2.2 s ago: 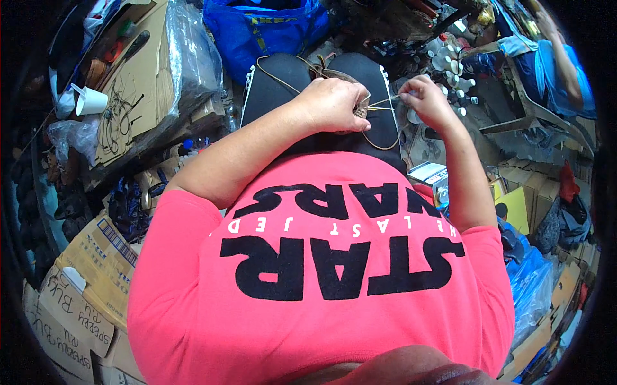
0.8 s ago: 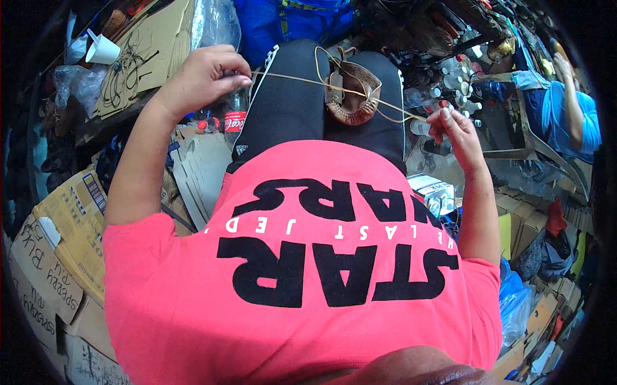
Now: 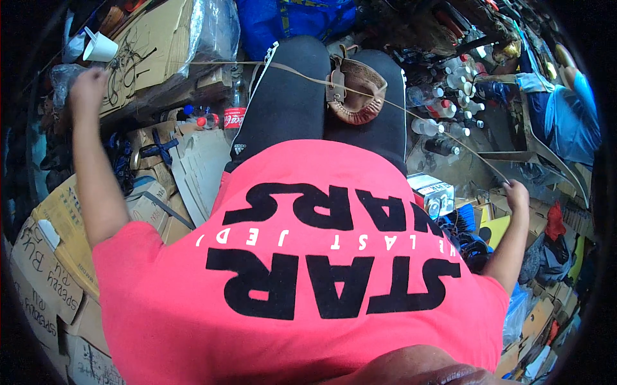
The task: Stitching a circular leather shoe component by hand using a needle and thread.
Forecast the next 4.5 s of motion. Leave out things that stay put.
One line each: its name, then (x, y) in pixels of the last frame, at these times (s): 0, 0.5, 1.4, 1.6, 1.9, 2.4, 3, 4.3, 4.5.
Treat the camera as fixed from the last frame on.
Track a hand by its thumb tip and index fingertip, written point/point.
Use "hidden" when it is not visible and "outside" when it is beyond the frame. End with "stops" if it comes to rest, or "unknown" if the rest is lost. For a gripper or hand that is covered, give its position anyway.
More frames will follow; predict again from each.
brown leather shoe upper: (356, 91) (358, 102) (361, 106) (358, 109) (355, 109) (361, 94) (361, 94) (367, 91) (360, 91)
tan thread with needles: (378, 98) (388, 95) (378, 102) (379, 106) (374, 106) (380, 101) (380, 96) (284, 77) (362, 101)
left hand: (114, 65)/(109, 64) (372, 89)/(380, 80) (370, 101)/(383, 100) (366, 105)/(380, 106) (366, 105)/(379, 103) (305, 54)/(307, 47) (314, 7)/(330, 24) (342, 118)/(353, 104) (335, 116)/(342, 100)
right hand: (504, 188)/(505, 186) (403, 98)/(399, 91) (396, 119)/(388, 108) (401, 114)/(389, 111) (387, 110)/(384, 106) (408, 91)/(410, 90) (432, 85)/(429, 98) (381, 89)/(388, 76) (375, 106)/(384, 104)

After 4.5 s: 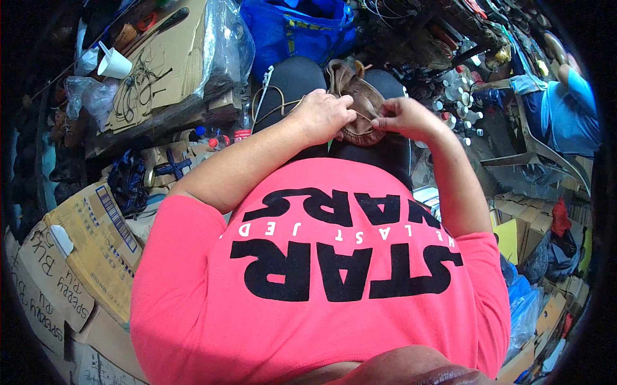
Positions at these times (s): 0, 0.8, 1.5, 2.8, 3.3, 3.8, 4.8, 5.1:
brown leather shoe upper: (362, 109) (369, 110) (361, 122) (360, 123) (360, 123) (361, 124) (365, 118) (366, 119)
tan thread with needles: (364, 118) (380, 125) (390, 128) (386, 123) (385, 123) (386, 124) (379, 129) (381, 127)
left hand: (340, 134)/(346, 119) (359, 149)/(361, 132) (381, 115)/(384, 114) (378, 116)/(385, 118) (380, 117)/(387, 118) (376, 120)/(387, 119) (347, 124)/(359, 118) (358, 117)/(366, 114)
right hand: (377, 122)/(385, 120) (387, 133)/(395, 138) (407, 138)/(400, 129) (398, 140)/(394, 129) (399, 135)/(395, 129) (402, 135)/(393, 127) (395, 145)/(388, 131) (397, 137)/(387, 128)

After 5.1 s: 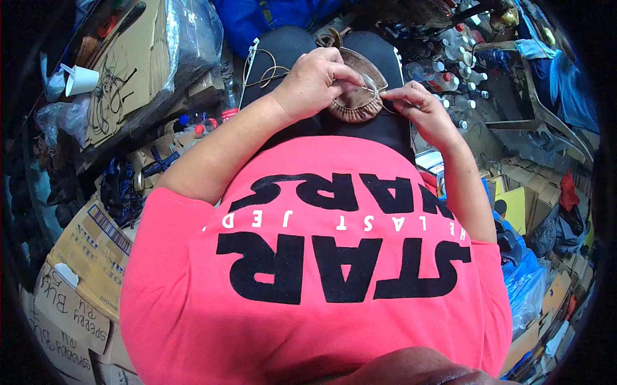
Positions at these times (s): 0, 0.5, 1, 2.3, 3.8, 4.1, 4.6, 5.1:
left hand: (349, 86)/(358, 82) (350, 90)/(362, 86) (350, 90)/(362, 87) (347, 92)/(359, 83) (350, 97)/(353, 89) (339, 90)/(342, 84) (334, 86)/(350, 84) (336, 87)/(352, 87)

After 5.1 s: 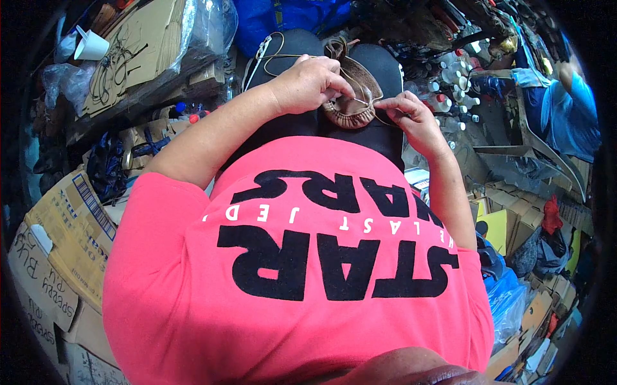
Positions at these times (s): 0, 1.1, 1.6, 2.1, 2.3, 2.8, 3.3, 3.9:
brown leather shoe upper: (353, 93) (355, 97) (355, 92) (356, 98) (355, 93) (360, 102) (357, 102) (355, 109)
tan thread with needles: (370, 103) (367, 102) (373, 93) (370, 98) (372, 100) (387, 105) (382, 104) (386, 109)
left hand: (334, 92)/(349, 93) (348, 104)/(357, 94) (354, 88)/(362, 83) (359, 94)/(363, 90) (345, 88)/(346, 86) (361, 95)/(361, 91) (358, 96)/(356, 92) (378, 104)/(360, 95)
right hand: (389, 114)/(377, 105) (380, 117)/(375, 102) (383, 105)/(377, 93) (377, 103)/(379, 101) (385, 107)/(387, 107) (412, 106)/(414, 106) (397, 107)/(399, 105) (402, 107)/(403, 103)

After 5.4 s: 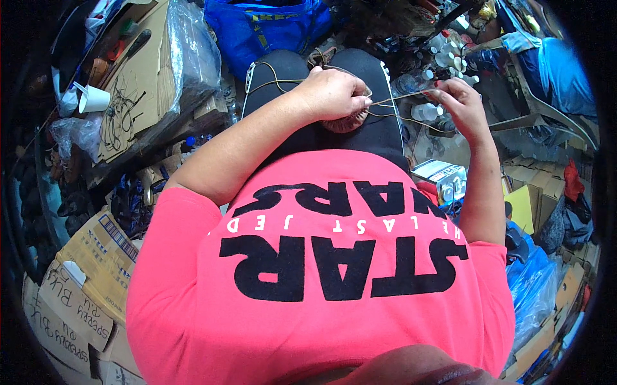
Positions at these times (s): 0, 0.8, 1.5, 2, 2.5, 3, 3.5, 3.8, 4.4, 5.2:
brown leather shoe upper: (345, 116) (345, 100) (345, 116) (347, 120) (345, 116) (340, 100) stops
tan thread with needles: (380, 104) (369, 107) (373, 99) (377, 115) (376, 99) (376, 99) (352, 100) (358, 105) (359, 101) (367, 101)
left hand: (367, 102)/(356, 96) (314, 101)/(315, 99) (371, 86)/(359, 83) (368, 100)/(362, 96) (369, 97)/(359, 94) (334, 43)/(351, 50) (292, 84)/(293, 84) (102, 93)/(102, 79) (296, 104)/(297, 102) (240, 89)/(241, 98)
right hand: (436, 97)/(437, 96) (394, 113)/(389, 112) (385, 108)/(381, 108) (397, 127)/(393, 128) (393, 118)/(382, 114) (446, 92)/(436, 88) (387, 126)/(385, 120) (485, 158)/(486, 157) (386, 113)/(388, 116) (418, 108)/(420, 117)

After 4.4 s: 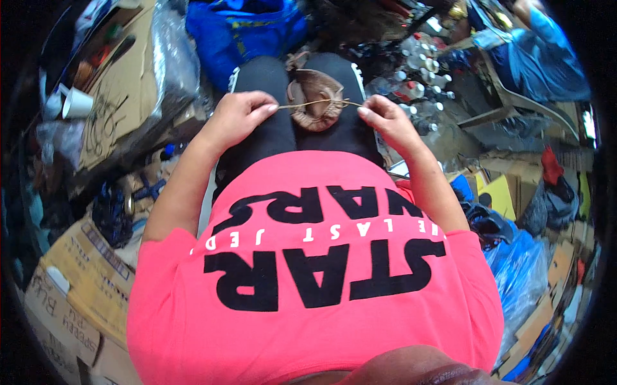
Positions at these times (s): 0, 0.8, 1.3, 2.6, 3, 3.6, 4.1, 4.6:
brown leather shoe upper: (315, 99) (315, 99) (317, 109) (317, 116) (317, 116) (304, 103) stops
tan thread with needles: (333, 100) (340, 100) (349, 98) (340, 111) (333, 109) (336, 99) stops
left hand: (272, 106)/(273, 104) (219, 93)/(219, 102) (333, 95)/(332, 87) (323, 112)/(334, 109) (324, 104)/(329, 97) (266, 45)/(297, 55) (250, 51)/(245, 78) (243, 100)/(245, 86)
right hand: (359, 110)/(361, 114) (390, 104)/(392, 114) (358, 100)/(354, 92) (355, 112)/(346, 112) (343, 109)/(341, 107) (392, 60)/(374, 63) (395, 79)/(396, 96) (388, 80)/(381, 62)

